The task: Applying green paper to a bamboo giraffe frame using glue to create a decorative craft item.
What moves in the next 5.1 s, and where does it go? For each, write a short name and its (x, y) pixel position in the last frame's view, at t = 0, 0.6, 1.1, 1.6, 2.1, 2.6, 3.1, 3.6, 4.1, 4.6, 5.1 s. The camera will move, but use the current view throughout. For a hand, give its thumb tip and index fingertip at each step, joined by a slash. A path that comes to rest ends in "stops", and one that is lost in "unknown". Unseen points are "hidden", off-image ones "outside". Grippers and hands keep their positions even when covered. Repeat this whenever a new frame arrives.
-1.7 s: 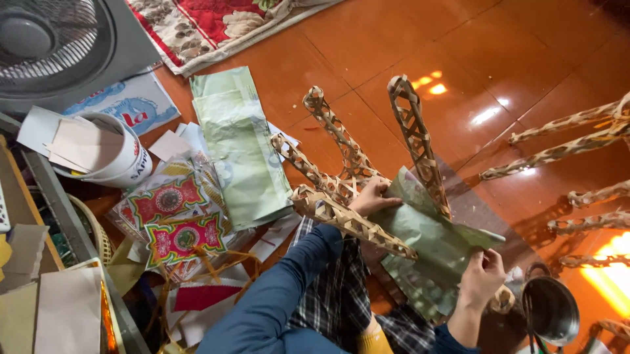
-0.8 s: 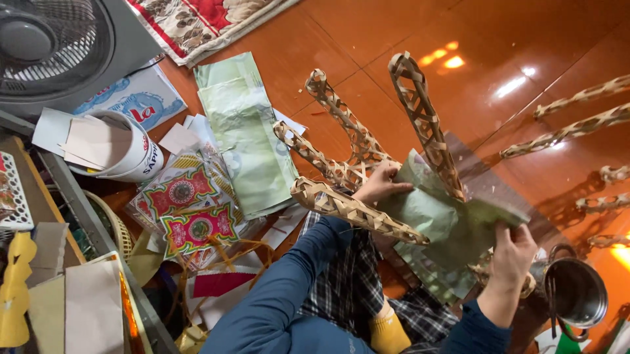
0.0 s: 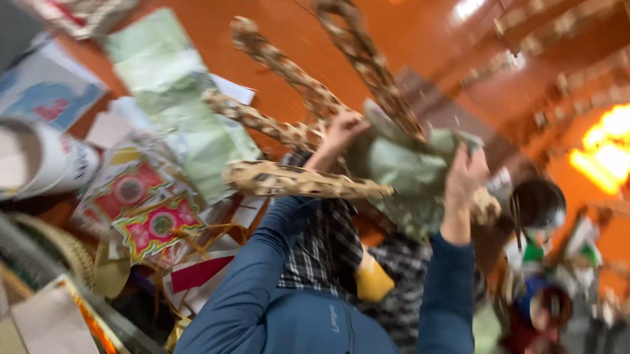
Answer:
woven bamboo giraffe frame: (349, 152) (361, 144) (369, 139) (363, 141) (368, 145) (355, 139) (354, 142) (348, 128) (358, 135) (363, 121) (358, 122)
green paper sheet: (408, 165) (409, 164) (420, 159) (414, 152) (424, 154) (404, 156) (410, 144) (410, 134) (405, 128) (418, 108) (410, 109)
left hand: (370, 123)/(362, 128) (371, 132)/(362, 130) (372, 127)/(364, 128) (369, 129)/(361, 129) (392, 123)/(397, 105) (396, 116)/(409, 114) (412, 102)/(410, 99) (393, 126)/(401, 121) (392, 115)/(387, 121) (390, 128)/(393, 111) (402, 164)/(396, 134)
right hand: (460, 144)/(462, 141) (464, 145)/(470, 151) (444, 199)/(483, 161) (405, 158)/(413, 159) (385, 176)/(403, 146) (382, 173)/(401, 140) (380, 166)/(402, 135) (384, 161)/(400, 127) (389, 153)/(407, 125) (403, 127)/(421, 102) (403, 124)/(419, 101)

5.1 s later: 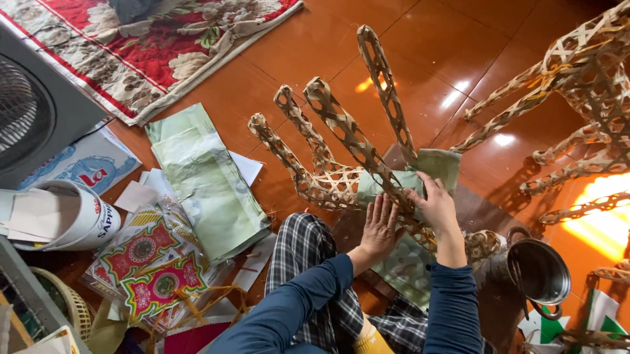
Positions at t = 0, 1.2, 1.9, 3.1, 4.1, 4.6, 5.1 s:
woven bamboo giraffe frame: (364, 189) (358, 187) (357, 197) (357, 195) (356, 200) (357, 197) (368, 170)
green paper sheet: (408, 179) (405, 179) (395, 216) (401, 224) (399, 234) (398, 228) (398, 155)
left hand: (406, 228)/(398, 200) (383, 238)/(387, 215) (388, 186)/(402, 184) (413, 211)/(404, 210) (413, 218)/(421, 202) (409, 208)/(404, 204) (389, 114)/(381, 117)
right hand: (403, 190)/(416, 173) (398, 191)/(414, 172) (410, 231)/(412, 229) (437, 206)/(449, 196) (423, 201)/(406, 199) (445, 229)/(442, 220) (452, 243)/(455, 229)

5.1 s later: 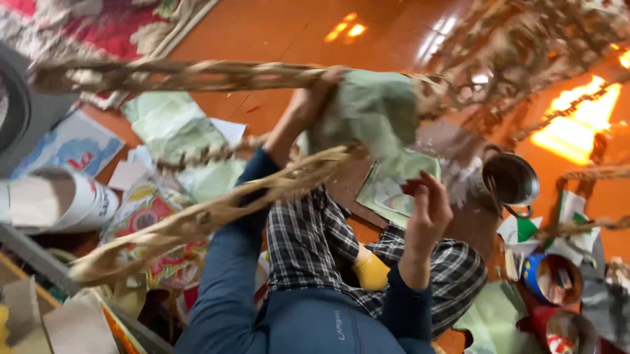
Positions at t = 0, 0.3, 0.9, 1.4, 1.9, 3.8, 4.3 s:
woven bamboo giraffe frame: (340, 133) (341, 151) (340, 154) (339, 150) (354, 147) (340, 148) (322, 95)
green paper sheet: (366, 113) (360, 129) (356, 132) (358, 130) (371, 134) (315, 133) (296, 84)
left hand: (349, 72)/(344, 79) (332, 93)/(331, 101) (329, 94)/(329, 102) (338, 98)/(338, 105) (350, 103)/(351, 107) (288, 145)/(304, 139) (295, 150)/(302, 153)
right hand: (424, 185)/(425, 171) (413, 182)/(431, 154) (379, 169)/(402, 155) (397, 156)/(399, 155) (402, 156)/(404, 155) (383, 215)/(371, 209) (347, 167)/(356, 161)

